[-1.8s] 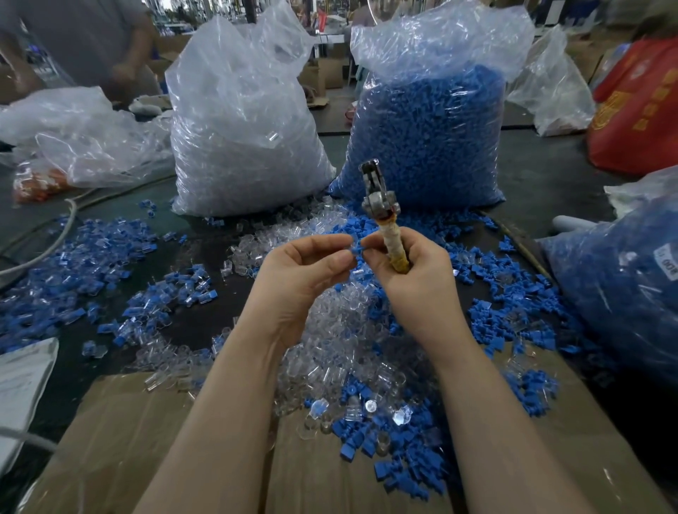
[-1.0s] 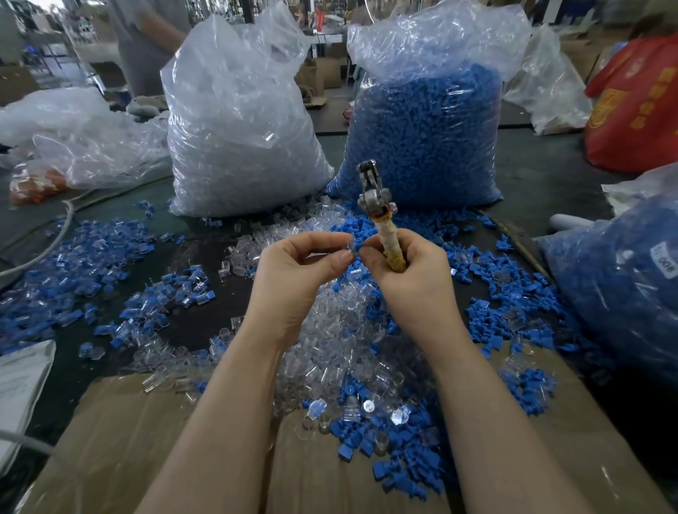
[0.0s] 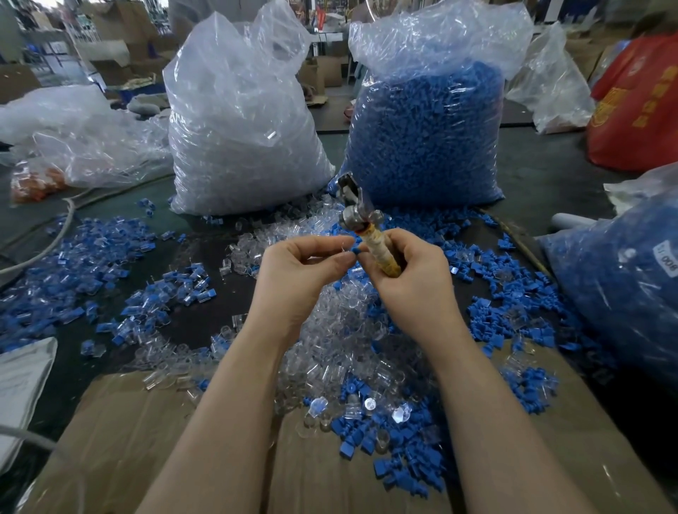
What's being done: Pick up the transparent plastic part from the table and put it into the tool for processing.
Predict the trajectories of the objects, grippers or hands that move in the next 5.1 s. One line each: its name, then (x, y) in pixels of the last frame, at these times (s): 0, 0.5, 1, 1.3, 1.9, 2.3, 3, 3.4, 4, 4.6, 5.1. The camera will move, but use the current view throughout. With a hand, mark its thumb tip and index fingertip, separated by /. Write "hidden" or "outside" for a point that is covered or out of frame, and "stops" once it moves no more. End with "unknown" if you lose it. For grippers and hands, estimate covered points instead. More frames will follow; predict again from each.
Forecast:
metal crimping pliers with taped handle: (366, 227) (376, 230) (365, 253) (364, 257) (381, 244) (431, 245) (410, 267) (410, 270) (407, 270) (404, 269) (406, 252)
small clear and blue plastic part: (354, 247) (338, 236) (332, 233) (333, 235) (277, 228) (169, 280) hidden hidden hidden hidden hidden
small transparent plastic part: hidden hidden hidden hidden hidden hidden hidden (293, 274) (315, 253) (327, 253) (336, 246)
left hand: (352, 261)/(351, 244) (344, 250)/(336, 231) (334, 241)/(320, 218) (332, 243)/(319, 220) (274, 235)/(277, 224) (160, 277)/(175, 263) (294, 282)/(309, 275) (297, 281)/(296, 262) (317, 250)/(315, 244) (330, 267)/(326, 246) (345, 259)/(335, 248)
right hand: (358, 256)/(362, 257) (364, 263)/(370, 263) (363, 288)/(374, 282) (370, 289)/(374, 282) (385, 270)/(396, 265) (446, 274)/(449, 266) (429, 288)/(438, 280) (430, 297)/(439, 296) (431, 296)/(438, 297) (423, 291)/(429, 290) (413, 275)/(430, 280)

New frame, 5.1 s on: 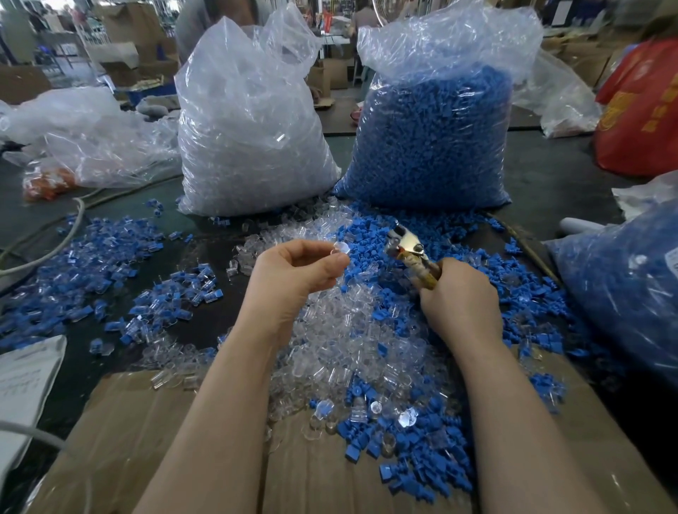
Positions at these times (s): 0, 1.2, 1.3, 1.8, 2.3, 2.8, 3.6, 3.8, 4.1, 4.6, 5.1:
metal crimping pliers with taped handle: (411, 255) (388, 225) (388, 225) (384, 225) (383, 226) (383, 227) (371, 260) (370, 260) (367, 261) (417, 245) (422, 271)
small transparent plastic part: (341, 249) (359, 250) (357, 250) (356, 247) (356, 247) (352, 243) (339, 234) (339, 235) (338, 233) (203, 261) hidden
left hand: (350, 261)/(340, 250) (365, 264)/(361, 246) (363, 265)/(357, 246) (363, 260)/(355, 246) (363, 261)/(353, 248) (354, 254)/(350, 242) (343, 247)/(333, 226) (343, 247)/(333, 226) (342, 246)/(335, 224) (198, 253)/(210, 253) (240, 246)/(246, 247)
right hand: (418, 278)/(434, 283) (367, 248)/(376, 260) (365, 247)/(376, 260) (367, 250)/(374, 261) (367, 252)/(374, 261) (371, 252)/(374, 259) (373, 292)/(374, 286) (384, 294)/(375, 288) (384, 293)/(376, 288) (429, 267)/(429, 248) (438, 296)/(447, 291)

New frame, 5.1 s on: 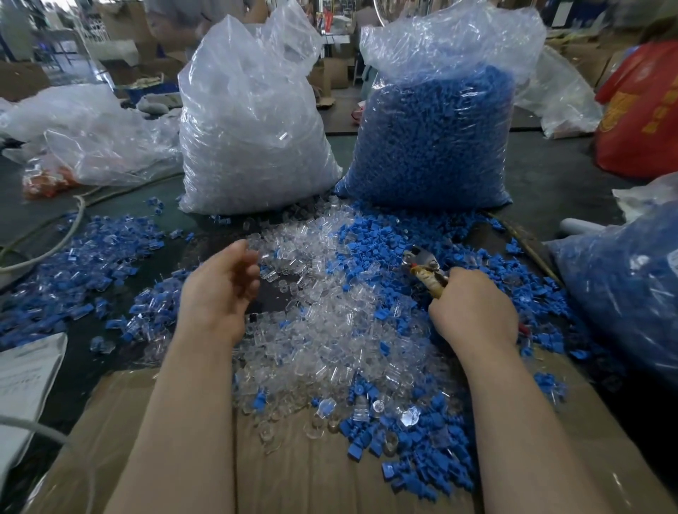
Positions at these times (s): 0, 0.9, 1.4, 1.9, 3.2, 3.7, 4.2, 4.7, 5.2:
metal crimping pliers with taped handle: (425, 271) (421, 231) (415, 218) (400, 225) (390, 230) (388, 232) (389, 253) (382, 261) (381, 262)
small transparent plastic part: hidden (325, 247) (364, 252) (369, 254) (367, 243) (356, 239) (348, 230) (354, 235) (353, 238)
left hand: (243, 245)/(249, 246) (325, 255)/(322, 246) (358, 257)/(363, 245) (364, 260)/(369, 247) (366, 253)/(365, 241) (362, 252)/(358, 234) (354, 241)/(345, 220) (357, 246)/(350, 223) (360, 248)/(354, 225)
right hand: (442, 296)/(450, 291) (412, 256)/(406, 253) (381, 247)/(392, 240) (377, 254)/(389, 248) (371, 252)/(376, 252) (373, 253)/(377, 256) (383, 278)/(388, 275) (388, 288)/(383, 283) (397, 291)/(386, 283)

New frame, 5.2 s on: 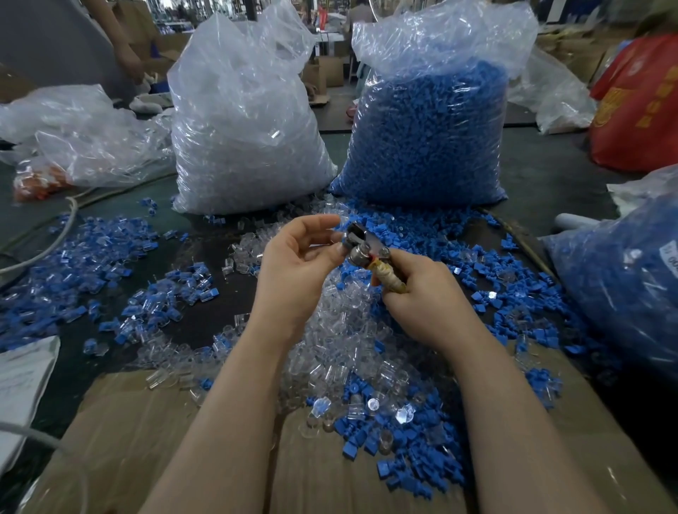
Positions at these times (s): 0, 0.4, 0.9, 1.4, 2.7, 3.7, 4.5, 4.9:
metal crimping pliers with taped handle: (372, 260) (402, 243) (429, 259) (424, 271) (402, 219) (387, 226) (374, 257) (374, 261)
small transparent plastic part: (342, 236) (226, 244) hidden hidden hidden hidden hidden hidden
small transparent plastic part: hidden hidden hidden hidden (357, 240) (351, 236) (338, 227) (344, 234)
left hand: (349, 246)/(343, 222) (224, 240)/(232, 241) (204, 248)/(215, 247) (275, 292)/(286, 282) (360, 252)/(362, 237) (354, 247)/(354, 230) (343, 245)/(336, 215) (347, 248)/(340, 217)
right hand: (388, 289)/(376, 281) (405, 263)/(406, 245) (443, 286)/(452, 285) (436, 291)/(447, 286) (367, 242)/(375, 243) (365, 246)/(364, 245) (368, 281)/(369, 277) (385, 289)/(373, 285)

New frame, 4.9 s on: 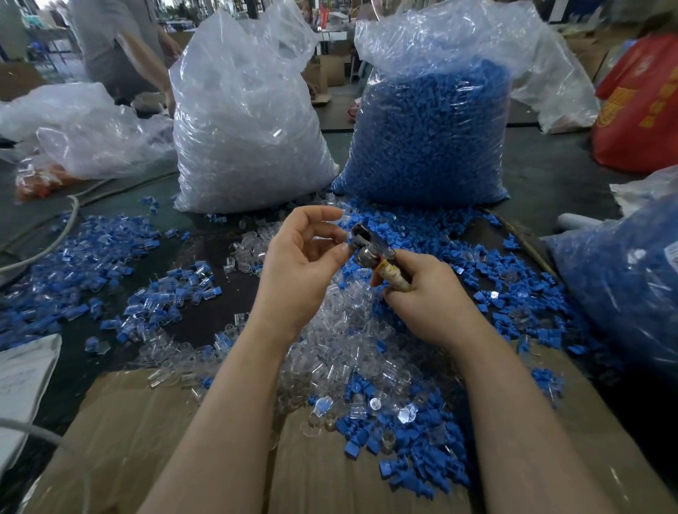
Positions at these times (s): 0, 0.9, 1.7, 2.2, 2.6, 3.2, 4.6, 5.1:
metal crimping pliers with taped handle: (378, 261) (421, 242) (425, 271) (423, 252) (429, 221) (411, 219) stops
small transparent plastic part: (349, 234) (184, 262) hidden hidden hidden hidden hidden hidden
small transparent plastic part: hidden hidden hidden hidden (328, 251) (357, 250) (366, 241) (362, 233)
left hand: (351, 248)/(345, 217) (178, 257)/(192, 252) (284, 292)/(300, 279) (284, 295)/(299, 300) (317, 256)/(329, 247) (350, 253)/(359, 241) (370, 252)/(368, 235) (365, 244)/(359, 230)
right hand: (389, 289)/(377, 285) (436, 263)/(438, 239) (438, 287)/(442, 282) (429, 268)/(438, 276) (402, 242)/(402, 240) (378, 238)/(387, 228) (379, 240)/(390, 236) (376, 238)/(379, 232)

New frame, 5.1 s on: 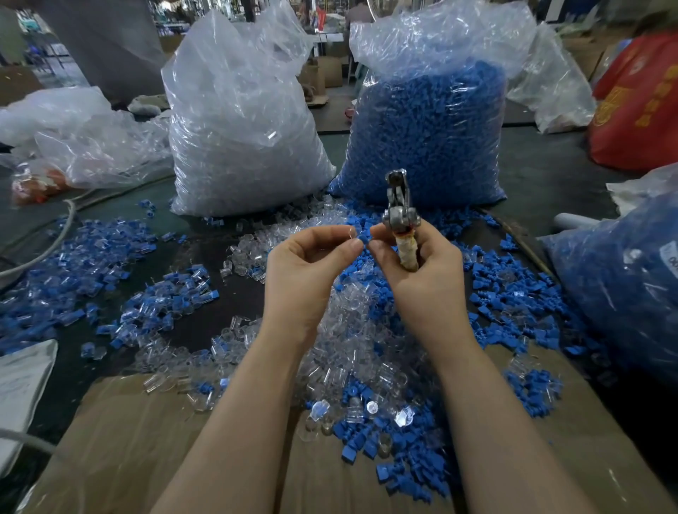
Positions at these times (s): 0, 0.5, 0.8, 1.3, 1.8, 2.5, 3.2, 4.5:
metal crimping pliers with taped handle: (402, 223) (391, 227) (390, 228) (385, 239) (371, 253) (372, 256) (382, 248) (418, 272)
small transparent plastic part: (356, 235) (356, 236) (355, 235) (342, 226) (337, 225) (348, 236) (294, 224) hidden
left hand: (359, 247)/(353, 233) (360, 247)/(354, 229) (359, 247)/(355, 229) (342, 236)/(338, 222) (342, 242)/(332, 218) (349, 243)/(337, 219) (292, 234)/(296, 215) (308, 296)/(310, 294)
right hand: (369, 241)/(373, 235) (367, 238)/(371, 244) (367, 238)/(371, 248) (368, 257)/(374, 263) (360, 272)/(365, 270) (378, 281)/(370, 272) (387, 270)/(389, 261) (433, 294)/(439, 297)

